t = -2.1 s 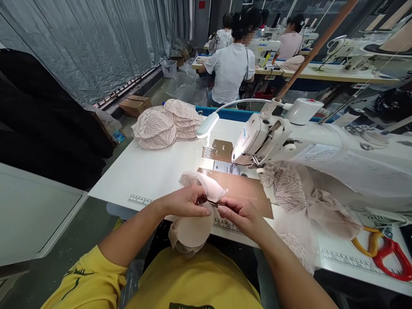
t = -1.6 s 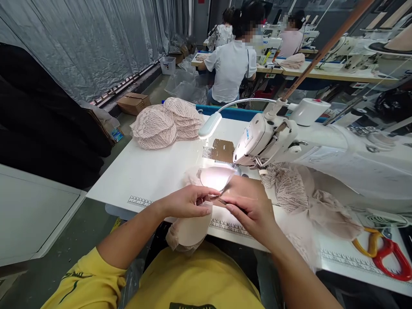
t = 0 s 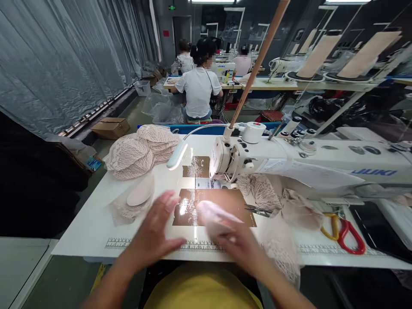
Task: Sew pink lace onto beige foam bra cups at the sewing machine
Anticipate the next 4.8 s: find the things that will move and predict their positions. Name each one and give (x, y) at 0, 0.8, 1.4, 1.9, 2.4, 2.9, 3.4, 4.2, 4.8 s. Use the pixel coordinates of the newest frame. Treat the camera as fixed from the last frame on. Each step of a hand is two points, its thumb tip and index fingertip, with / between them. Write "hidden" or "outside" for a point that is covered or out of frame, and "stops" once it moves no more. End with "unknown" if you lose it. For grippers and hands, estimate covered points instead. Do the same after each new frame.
lace-covered foam bra cup: (216, 220) (202, 222) (207, 228) (227, 270) (213, 247) (209, 229) (219, 219) (202, 242) (202, 244)
right hand: (215, 250)/(215, 256) (219, 237)/(221, 236) (211, 245)/(215, 242) (226, 267)/(220, 256) (220, 237)/(214, 221) (226, 225)/(225, 234) (227, 212)/(230, 216) (204, 227)/(208, 234) (205, 227)/(205, 227)

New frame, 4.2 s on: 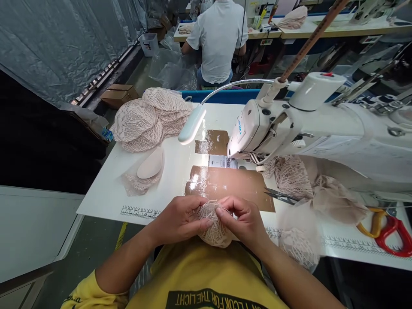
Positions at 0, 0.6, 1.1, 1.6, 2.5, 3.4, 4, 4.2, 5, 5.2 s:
lace-covered foam bra cup: (215, 225) (216, 227) (217, 228) (222, 229) (208, 175) (211, 168) (211, 168) (212, 169) (206, 173) (205, 174)
left hand: (211, 222)/(212, 213) (212, 209)/(210, 220) (216, 215)/(212, 218) (225, 219)/(220, 219) (229, 185)/(224, 189) (225, 171)/(230, 167) (221, 203)/(225, 207) unknown
right hand: (218, 210)/(223, 217) (219, 211)/(219, 209) (227, 208)/(221, 206) (228, 209)/(229, 218) (237, 183)/(229, 184) (240, 179)/(227, 170) (240, 174)/(227, 172) (239, 176)/(227, 174) (227, 174)/(221, 170) (220, 175)/(219, 178)

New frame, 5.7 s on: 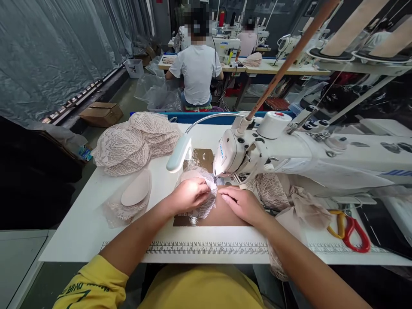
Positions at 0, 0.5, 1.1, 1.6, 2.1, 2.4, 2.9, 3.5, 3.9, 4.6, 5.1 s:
lace-covered foam bra cup: (196, 192) (196, 189) (196, 182) (175, 194) (140, 204) stops
lace-covered foam bra cup: (129, 197) (129, 197) (129, 197) (129, 197) (143, 222) (215, 222) (288, 209) (212, 240) (218, 265) (211, 252) (215, 237)
left hand: (210, 195)/(211, 194) (212, 190)/(217, 187) (206, 186)/(213, 178) (183, 200)/(181, 182) (129, 237)/(142, 215) (200, 218)/(205, 208) (176, 228)/(166, 200) (197, 262)/(207, 253) (201, 273)/(206, 232) (185, 226)/(194, 236) (210, 271)/(211, 257)
right hand: (224, 197)/(216, 196) (226, 196)/(217, 193) (225, 194)/(214, 188) (222, 194)/(214, 189) (219, 218)/(209, 202) (226, 218)/(215, 205) (273, 258)/(266, 246) (230, 240)/(229, 238) (217, 265)/(214, 251) (228, 239)/(228, 245) (235, 223)/(236, 225)

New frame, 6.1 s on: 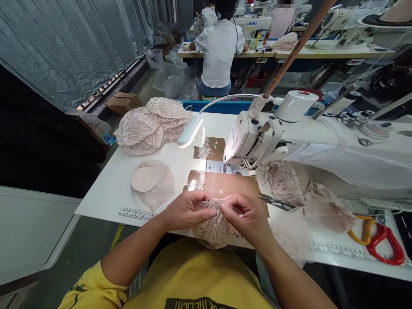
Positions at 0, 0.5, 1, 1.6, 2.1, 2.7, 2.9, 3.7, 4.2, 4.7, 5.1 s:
lace-covered foam bra cup: (214, 223) (215, 221) (184, 178) (205, 171) (206, 170) (205, 168) (207, 168) (213, 207) (216, 203) (207, 189) (204, 183)
left hand: (216, 212)/(215, 211) (219, 204)/(217, 210) (175, 159)/(170, 163) (230, 188)/(226, 193) (223, 177)/(226, 179) (223, 173)/(226, 174) (221, 171)/(224, 168) (217, 191)/(225, 190) (223, 189)/(225, 177) (211, 180)/(225, 173) (221, 187)/(220, 188)
right hand: (222, 205)/(227, 213) (225, 203)/(231, 213) (253, 193)/(249, 193) (231, 185)/(223, 186) (234, 183)/(224, 176) (235, 183)/(224, 175) (237, 185)/(224, 175) (235, 184)/(224, 182) (236, 184)/(226, 180) (236, 183)/(226, 180) (240, 185)/(230, 185)

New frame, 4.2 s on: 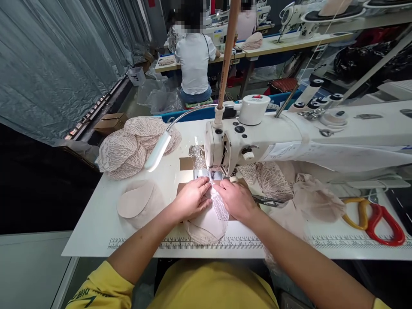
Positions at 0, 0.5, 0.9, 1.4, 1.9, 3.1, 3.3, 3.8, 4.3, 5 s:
lace-covered foam bra cup: (208, 215) (197, 202) (192, 197) (191, 196) (191, 195) (191, 194) (191, 191) (189, 181) (189, 178) (196, 197)
left hand: (211, 199)/(213, 185) (200, 191)/(212, 181) (209, 198)/(209, 198) (203, 197)/(206, 199) (207, 204)/(215, 200) (205, 198)/(212, 192) (204, 195)/(212, 186) (203, 188)/(213, 185) (203, 182)/(212, 178) (202, 186)/(197, 188)
right hand: (225, 190)/(215, 188) (224, 189)/(215, 188) (229, 191)/(219, 192) (223, 205)/(215, 207) (226, 205)/(219, 209) (224, 202)/(219, 204) (224, 199)/(218, 200) (223, 190)/(216, 188) (222, 188)/(213, 181) (225, 185)/(218, 185)

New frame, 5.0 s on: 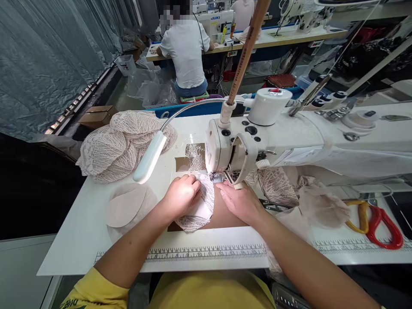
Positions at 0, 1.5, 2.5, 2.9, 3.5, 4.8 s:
lace-covered foam bra cup: (194, 203) (193, 186) (190, 185) stops
left hand: (201, 190)/(195, 192) (207, 192)/(213, 186) (208, 198)/(212, 191) stops

